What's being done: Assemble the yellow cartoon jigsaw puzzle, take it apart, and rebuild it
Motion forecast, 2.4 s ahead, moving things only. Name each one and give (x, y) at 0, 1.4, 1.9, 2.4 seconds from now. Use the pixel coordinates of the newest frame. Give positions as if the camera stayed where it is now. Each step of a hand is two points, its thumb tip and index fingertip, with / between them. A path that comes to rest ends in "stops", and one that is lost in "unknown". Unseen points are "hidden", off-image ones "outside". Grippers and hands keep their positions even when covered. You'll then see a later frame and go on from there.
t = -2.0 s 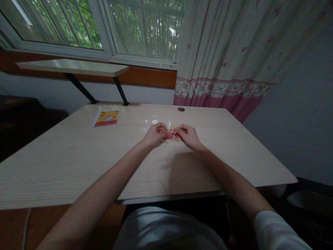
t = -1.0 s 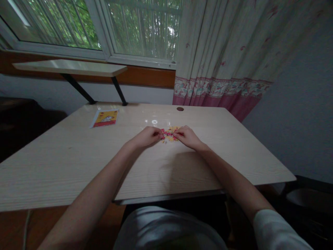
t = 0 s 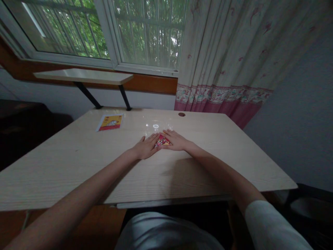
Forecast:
pile of red and yellow puzzle pieces: (162, 142) (106, 146) (115, 147) (112, 149)
left hand: (161, 147)/(160, 135) (103, 151)/(104, 142) (110, 143)/(112, 138) (112, 131)/(111, 129)
right hand: (161, 148)/(160, 133) (95, 145)/(103, 137) (116, 151)/(120, 141) (112, 159)/(119, 141)

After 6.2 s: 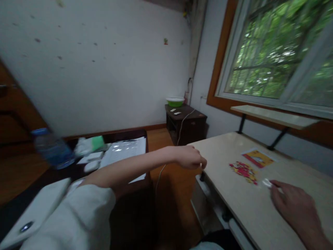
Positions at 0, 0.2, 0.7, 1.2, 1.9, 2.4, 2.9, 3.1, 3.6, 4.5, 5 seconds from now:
left hand: (198, 166)/(203, 170) (247, 186)/(254, 193) outside outside outside outside unknown
right hand: (273, 187)/(271, 184) (297, 190)/(292, 185) outside outside outside unknown

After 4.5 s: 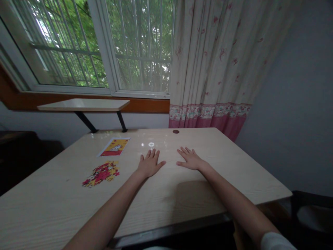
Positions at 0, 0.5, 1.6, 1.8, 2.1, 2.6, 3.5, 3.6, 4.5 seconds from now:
pile of red and yellow puzzle pieces: (101, 174) (101, 174) (101, 174) (101, 174) (101, 174) (108, 174) (119, 174) (123, 174) (165, 168)

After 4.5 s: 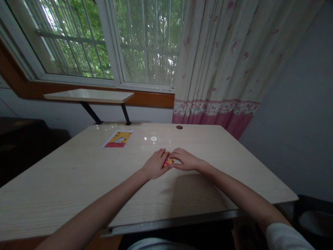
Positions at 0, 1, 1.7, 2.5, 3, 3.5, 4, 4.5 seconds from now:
pile of red and yellow puzzle pieces: (169, 162) (178, 161) (171, 161) (171, 161) (171, 161) (169, 161) (164, 160) (163, 161)
yellow cartoon reference picture: (118, 139) (118, 139) (118, 139) (147, 135) (159, 138) (162, 137) (163, 136) (165, 136)
left hand: (173, 166)/(169, 154) (181, 163)/(180, 154) (163, 148)/(162, 145) (146, 145)/(146, 141) (151, 145)/(150, 143) (154, 145)/(157, 143) (156, 146)/(159, 144) (155, 146)/(161, 143)
right hand: (172, 167)/(168, 159) (180, 157)/(178, 156) (179, 158)/(176, 154) (173, 167)/(171, 152) unknown

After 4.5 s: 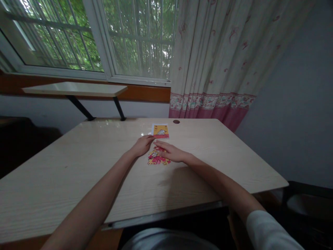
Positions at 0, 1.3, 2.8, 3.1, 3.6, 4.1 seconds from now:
small yellow puzzle piece: hidden (176, 159) (171, 144) (172, 144) (184, 133) (184, 132)
left hand: (151, 142)/(157, 138) (152, 144)/(159, 140) (168, 146)/(168, 142) (168, 147)/(169, 142) (152, 138)/(153, 136) (149, 141)/(150, 140)
right hand: (158, 154)/(153, 144) (176, 161)/(176, 158) (174, 146)/(172, 141) (174, 146)/(172, 142) (185, 136)/(184, 132) (186, 136)/(185, 131)

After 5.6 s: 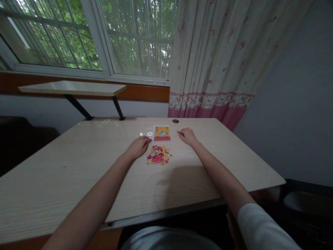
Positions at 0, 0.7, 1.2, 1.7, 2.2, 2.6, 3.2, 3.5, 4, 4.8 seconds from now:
small white patterned puzzle piece: hidden hidden (170, 155) (169, 153) (169, 147) (169, 143) (176, 136) (178, 134) (180, 142) (178, 145)
left hand: (149, 143)/(153, 143) (148, 142)/(151, 141) (163, 150)/(164, 150) (166, 152)/(166, 153) (167, 151)/(166, 148) (165, 147)/(167, 142) (164, 146)/(165, 140) (162, 145)/(162, 142) stops
right hand: (180, 134)/(178, 133) (176, 137)/(174, 137) (171, 157)/(171, 155) (171, 156)/(170, 154) (169, 149)/(170, 148) (171, 148)/(170, 140) (177, 140)/(176, 136) (180, 138)/(180, 134) (182, 143)/(182, 142) (180, 148)/(178, 146)

